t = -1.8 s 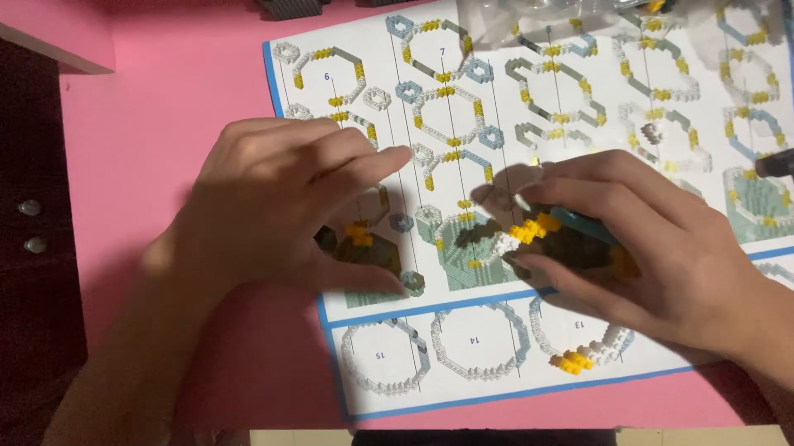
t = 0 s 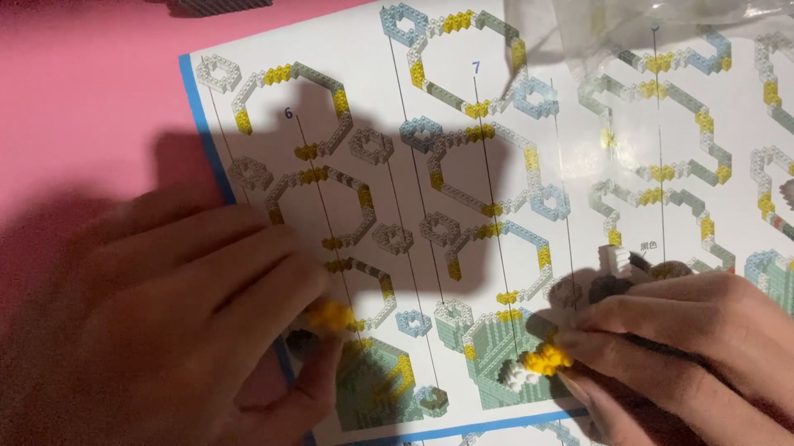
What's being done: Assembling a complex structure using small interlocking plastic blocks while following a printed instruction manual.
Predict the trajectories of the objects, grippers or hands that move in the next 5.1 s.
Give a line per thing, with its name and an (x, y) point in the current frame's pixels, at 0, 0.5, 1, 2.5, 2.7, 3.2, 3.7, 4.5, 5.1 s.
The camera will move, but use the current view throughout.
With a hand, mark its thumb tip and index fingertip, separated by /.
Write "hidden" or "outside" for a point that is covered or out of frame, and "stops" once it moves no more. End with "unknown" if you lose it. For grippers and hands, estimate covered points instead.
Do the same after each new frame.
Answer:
curved white, yellow and blue block chain: hidden hidden (537, 363) (660, 369) stops
small yellow block cluster: (330, 315) (331, 309) (379, 306) (414, 258) stops
small white block piece: hidden hidden hidden hidden hidden hidden hidden outside (428, 309)
left hand: (322, 315)/(294, 299) (336, 296)/(316, 284) (371, 290)/(358, 297) (437, 355)/(463, 314) (434, 349)/(462, 310) (440, 370)/(466, 336) (447, 394)/(486, 362) outside (427, 357)/(438, 266)

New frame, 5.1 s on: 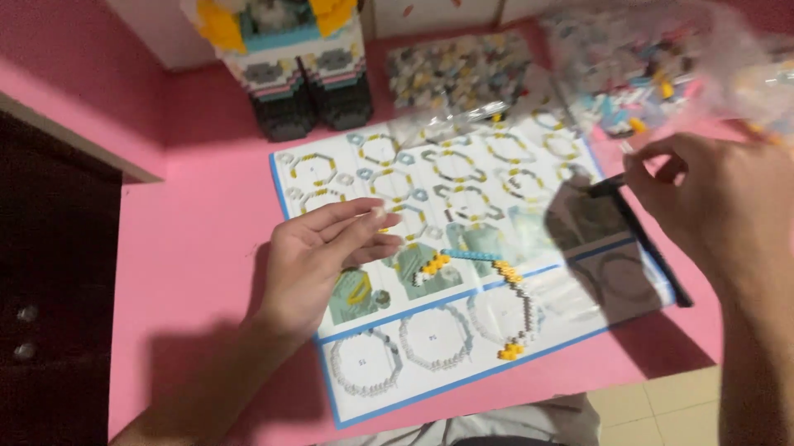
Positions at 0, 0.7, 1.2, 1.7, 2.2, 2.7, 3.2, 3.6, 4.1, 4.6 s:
curved white, yellow and blue block chain: (494, 260) (519, 317) (509, 297) (496, 277) (494, 277) (497, 280) (498, 276) (497, 275) (499, 301) (494, 293)
small white block piece: (378, 213) (378, 238) (390, 260) (402, 271) (408, 278) (410, 279) (410, 281) (413, 285) (415, 286) (418, 294)
single long white block: (627, 147) (535, 183) stops
left hand: (378, 220)/(382, 205) (379, 251)/(383, 236) (394, 266)/(401, 256) (409, 272)/(417, 276) (410, 283)/(417, 284) (416, 286)/(412, 294) (414, 288)/(414, 288) (419, 297)/(415, 291) (416, 294)/(425, 290) (417, 302)/(426, 299)
right hand: (634, 153)/(633, 164) (435, 275)/(435, 252) (455, 276)/(452, 253) (461, 288)/(439, 242) (460, 286)/(441, 247) (461, 287)/(447, 256) (459, 298)/(455, 264) (455, 286)/(454, 269) (455, 322)/(447, 309) (450, 313)/(445, 308)

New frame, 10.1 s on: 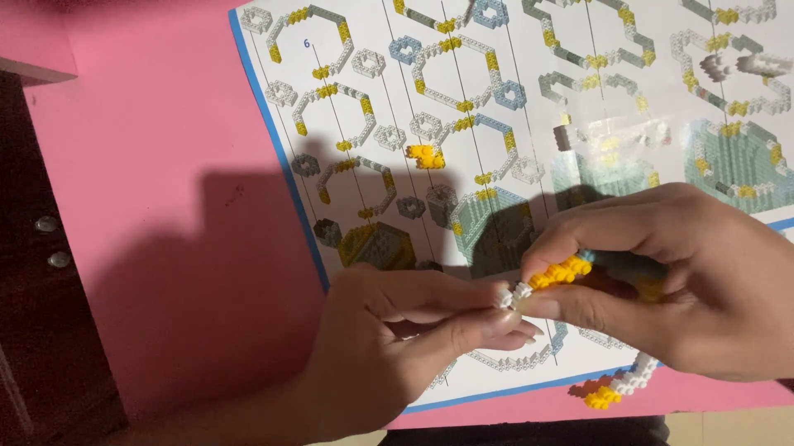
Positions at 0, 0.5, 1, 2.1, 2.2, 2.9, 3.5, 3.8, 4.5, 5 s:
curved white, yellow and blue block chain: (589, 258) (595, 253) (596, 256) (588, 261) (586, 262) (611, 246) (714, 244) (773, 299) (714, 295) (687, 316)
small white block piece: (505, 297) (511, 290) (509, 290) (511, 297) (511, 298) (511, 266) (560, 250) (619, 280) (568, 301) (589, 338)
single long white block: (764, 64) (764, 64) (764, 64) (764, 64) (764, 64) (764, 64) (764, 64) (764, 64) outside (635, 310)
left hand: (506, 325)/(512, 298) (509, 312)/(523, 287) (504, 306)/(521, 286) (505, 316)/(520, 296) (508, 318)/(522, 298) (535, 293)/(476, 334) (607, 287)/(581, 260) (627, 307)/(627, 297) (579, 342)/(573, 298) (602, 388)/(631, 325)
right hand: (535, 311)/(529, 290) (541, 301)/(536, 285) (543, 303)/(534, 293) (534, 310)/(525, 296) (532, 313)/(524, 297) (590, 269)/(574, 283) (668, 305)/(647, 297) (674, 338)/(666, 331) outside (777, 430)/(708, 373)

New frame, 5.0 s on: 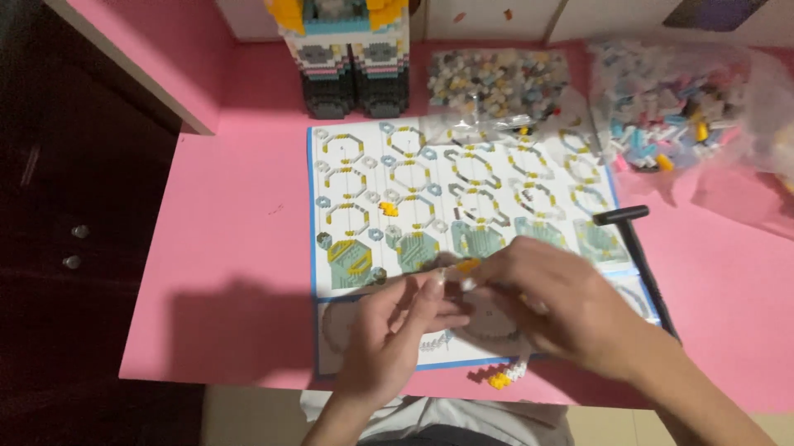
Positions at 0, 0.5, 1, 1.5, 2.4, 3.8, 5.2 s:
curved white, yellow and blue block chain: (474, 265) (459, 330) (495, 245) (502, 255) (505, 247) (505, 254) (489, 252)
small white block piece: (437, 275) (418, 264) (444, 255) (437, 258) (463, 272) (459, 273) (444, 263)
single long white block: (469, 284) hidden hidden hidden hidden hidden (437, 273)
left hand: (434, 286)/(461, 283) (411, 273)/(427, 268) (428, 264)/(454, 269) (429, 268)/(455, 282) (383, 253)/(411, 261) (408, 246)/(404, 208) (422, 261)/(440, 262)
right hand: (489, 293)/(471, 276) (429, 285)/(418, 264) (519, 328)/(508, 321) (424, 314)/(433, 282) (486, 258)/(482, 263) (473, 270)/(471, 275) (455, 255)/(455, 267)

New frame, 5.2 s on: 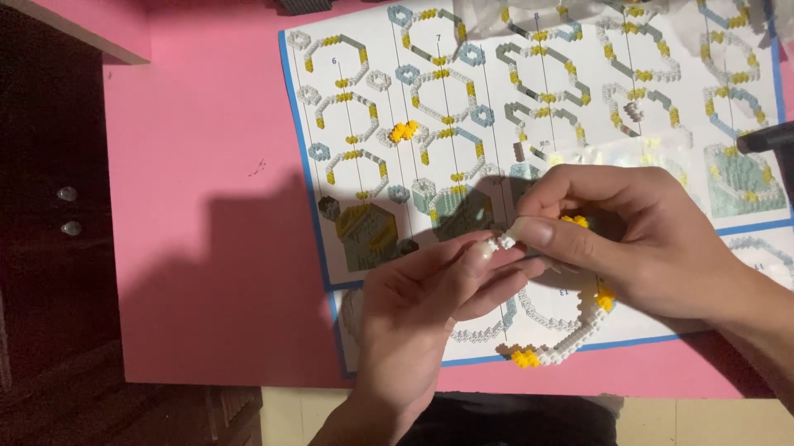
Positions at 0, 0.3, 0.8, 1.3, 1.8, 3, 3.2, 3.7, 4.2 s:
curved white, yellow and blue block chain: (581, 225) (578, 225) (573, 225) (571, 223) stops
right hand: (524, 229)/(523, 245) (520, 229)/(521, 247) (520, 228)/(521, 248) (515, 228)/(524, 251) (509, 227)/(522, 251) (501, 229)/(513, 248) (501, 228)/(514, 248) (508, 227)/(515, 247) (508, 227)/(521, 249)

